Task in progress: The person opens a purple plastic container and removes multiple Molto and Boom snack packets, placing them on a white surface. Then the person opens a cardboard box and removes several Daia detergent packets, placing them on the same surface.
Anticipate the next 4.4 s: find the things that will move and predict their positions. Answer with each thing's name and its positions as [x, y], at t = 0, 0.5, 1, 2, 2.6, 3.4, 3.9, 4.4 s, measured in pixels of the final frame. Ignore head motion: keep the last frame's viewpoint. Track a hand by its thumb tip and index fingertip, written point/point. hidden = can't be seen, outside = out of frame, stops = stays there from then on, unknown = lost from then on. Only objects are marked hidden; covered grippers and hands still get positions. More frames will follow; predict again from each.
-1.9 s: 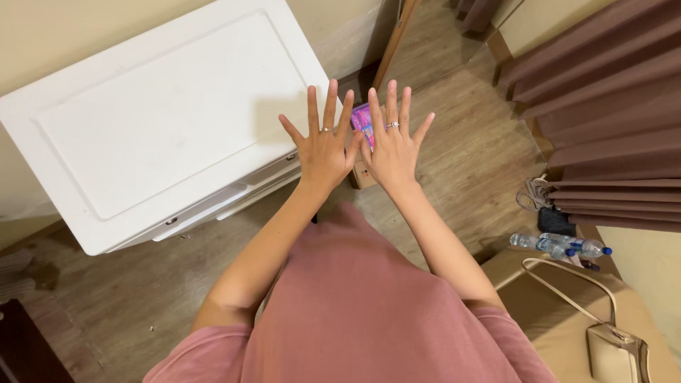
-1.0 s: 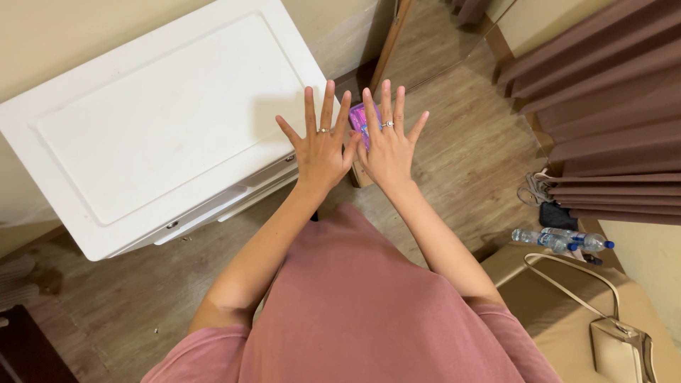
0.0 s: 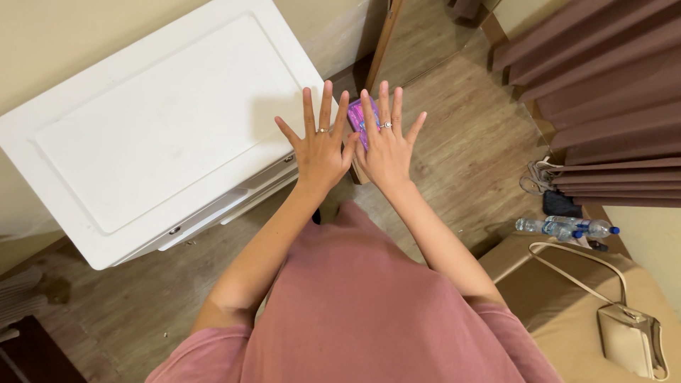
purple plastic container base: [362, 119] [362, 119] [362, 119] [362, 119] [370, 128] [363, 133] [342, 135] [270, 123]
purple lid with pink label: [361, 117] [361, 117] [361, 117] [361, 117] [371, 125] [364, 130] [341, 133] [269, 121]
blue Molto sachet strip: hidden hidden hidden [369, 129] [368, 130] [365, 132] [343, 130] [274, 115]
left hand: [357, 130]/[346, 93] [362, 157]/[366, 138] [354, 160]/[346, 134] [364, 164]/[347, 147] [371, 156]/[363, 151] [357, 170]/[350, 163] [329, 165]/[321, 159] [252, 157]/[242, 139]
right hand: [358, 133]/[367, 91] [365, 156]/[383, 114] [389, 166]/[417, 128] [395, 153]/[406, 139] [383, 151]/[393, 142] [381, 169]/[378, 159] [369, 183]/[367, 166] [308, 180]/[308, 167]

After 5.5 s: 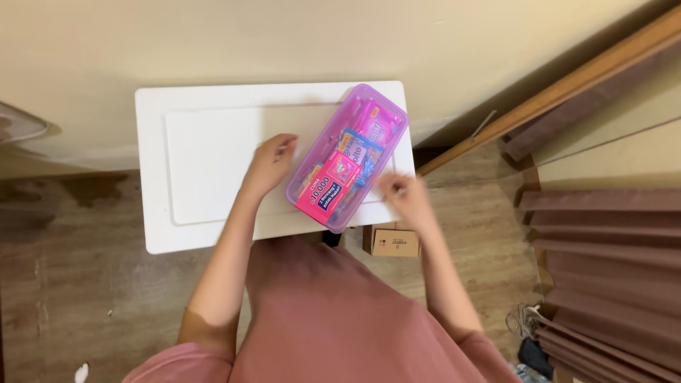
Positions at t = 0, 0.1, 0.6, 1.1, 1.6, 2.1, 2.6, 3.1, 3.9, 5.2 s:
purple plastic container base: [348, 159] [348, 159] [332, 148] [340, 147] [342, 146] [346, 149] [339, 161] [302, 162] [301, 171] [301, 171]
purple lid with pink label: [348, 156] [348, 156] [332, 146] [340, 144] [342, 143] [346, 145] [341, 137] [301, 155] [304, 158] [301, 102]
blue Molto sachet strip: hidden hidden hidden [306, 161] [300, 158] [301, 157] [301, 156] [247, 171] [230, 167] [230, 167]
blue Molto sachet strip: [359, 153] [359, 153] [343, 146] [348, 148] [350, 146] [352, 147] [344, 150] [298, 160] [273, 169] [273, 169]
left hand: [293, 143]/[296, 137] [276, 161]/[275, 172] [260, 179]/[264, 172] [268, 146]/[273, 135] [268, 156]/[273, 135] [281, 161]/[275, 132] [278, 159]/[274, 134] [238, 167]/[228, 143] [228, 161]/[227, 140] [233, 140]/[233, 132]
right hand: [379, 183]/[374, 183] [408, 142]/[411, 135] [403, 117]/[392, 120] [414, 146]/[409, 151] [417, 143]/[409, 137] [385, 190]/[412, 130] [389, 166]/[411, 135] [357, 193]/[368, 154] [367, 152]/[370, 128] [363, 128]/[364, 117]

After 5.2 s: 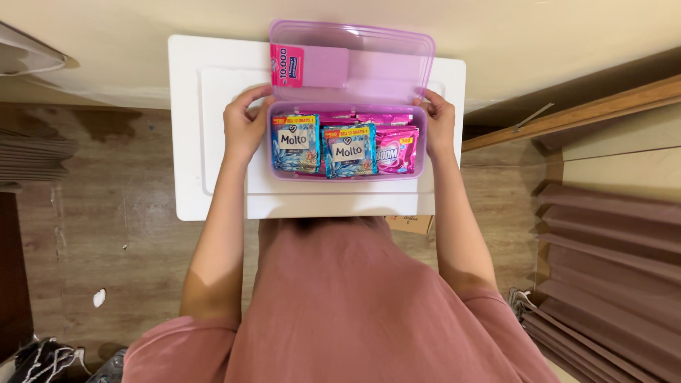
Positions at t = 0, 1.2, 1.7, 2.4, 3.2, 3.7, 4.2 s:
purple plastic container base: [346, 141] [341, 149] [342, 146] [342, 148] [336, 160] [329, 150] [332, 138]
purple lid with pink label: [351, 64] [361, 76] [361, 76] [361, 76] [357, 83] [448, 117] [451, 131]
left hand: [271, 99]/[271, 88] [264, 130]/[266, 112] [261, 132]/[267, 122] [264, 125]/[271, 113] [258, 146]/[260, 132] [252, 125]/[258, 111] [243, 119]/[232, 101]
right hand: [412, 102]/[414, 90] [416, 146]/[412, 139] [428, 130]/[431, 115] [441, 128]/[441, 134] [430, 63]/[429, 66] [467, 184]/[463, 179] [453, 162]/[454, 150]

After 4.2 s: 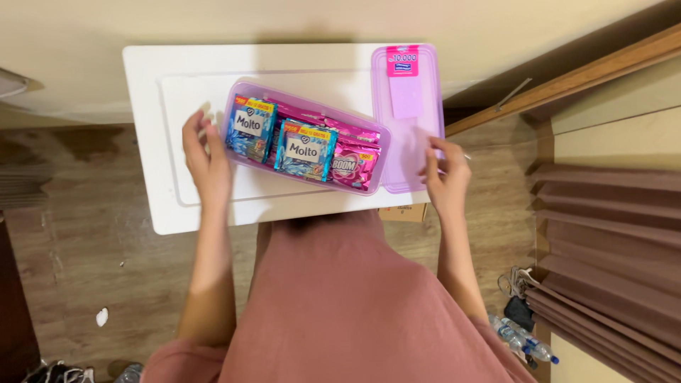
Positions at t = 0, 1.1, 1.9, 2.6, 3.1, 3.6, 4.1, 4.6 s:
purple plastic container base: [305, 136] [342, 123] stops
blue Molto sachet strip: [251, 128] [251, 128] [322, 64] [340, 56] [343, 108] [339, 107] [337, 111] [323, 92]
left hand: [212, 126]/[200, 109] [303, 89]/[295, 47] [314, 113]/[318, 94] [311, 88]/[289, 50] [326, 132]/[311, 76] [321, 131]/[309, 87] [287, 145]/[292, 120] [222, 125]/[232, 115]
right hand: [429, 149]/[429, 137] [385, 183]/[384, 182] [335, 70]/[357, 52] [371, 60]/[374, 49] [369, 90]/[366, 66] [358, 118]/[365, 89] [402, 70]/[398, 75] [443, 59]/[441, 60]

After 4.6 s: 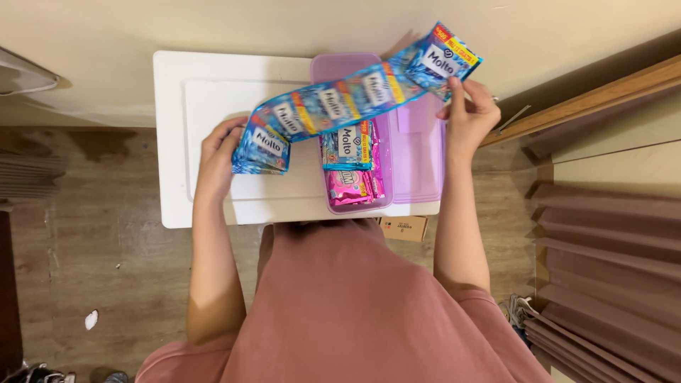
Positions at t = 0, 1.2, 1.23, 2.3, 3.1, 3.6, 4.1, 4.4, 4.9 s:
blue Molto sachet strip: [338, 103] [383, 113] [383, 111] [222, 134] [222, 134] [238, 123] [240, 113] [253, 112] [306, 120]
blue Molto sachet strip: [347, 147] [347, 147] [347, 147] [347, 147] [351, 138] [358, 135] [352, 135] stops
left hand: [239, 129]/[249, 120] [239, 192]/[223, 164] [237, 188]/[226, 164] [157, 173]/[140, 153] [330, 168]/[334, 137] [245, 143]/[208, 99] [229, 99]/[227, 82] [176, 88]/[189, 76] [290, 154]/[273, 83]
right hand: [452, 81]/[450, 81] [646, 11]/[629, 12] [644, 11]/[627, 12] [341, 99]/[340, 25] [360, 150]/[377, 123] [371, 140]/[383, 121] [290, 152]/[292, 115] [283, 149]/[275, 133] [343, 112]/[323, 69]

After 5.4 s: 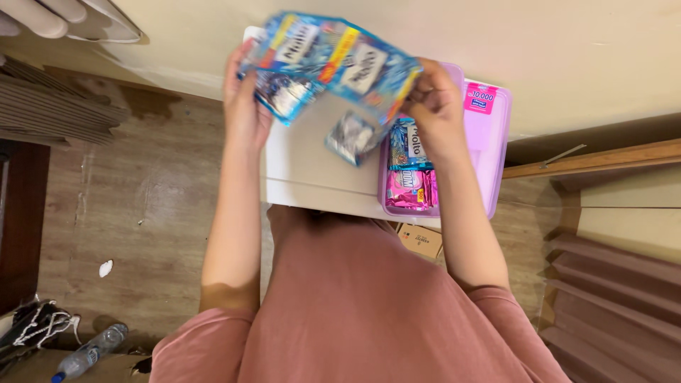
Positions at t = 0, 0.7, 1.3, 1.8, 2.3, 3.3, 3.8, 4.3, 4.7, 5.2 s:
blue Molto sachet strip: [330, 74] [309, 101] stops
blue Molto sachet strip: [408, 146] [408, 146] [433, 150] [424, 148] [419, 135] [451, 130] [451, 128] [429, 135] [458, 129] [456, 131]
left hand: [258, 69]/[250, 43] [298, 107]/[304, 95] [388, 157]/[400, 112] [396, 168]/[405, 116] [395, 155]/[397, 110] [377, 170]/[382, 135] [377, 169]/[381, 138] [378, 172]/[378, 138] [375, 178]/[380, 155] [352, 172]/[357, 149]
right hand: [407, 106]/[408, 60] [434, 135]/[443, 117] [449, 154]/[457, 136] [459, 142]/[457, 138] [411, 181]/[466, 120] [510, 123]/[496, 116] [494, 141]/[493, 111] [425, 159]/[456, 121] [479, 132]/[528, 101] [507, 121]/[552, 91]

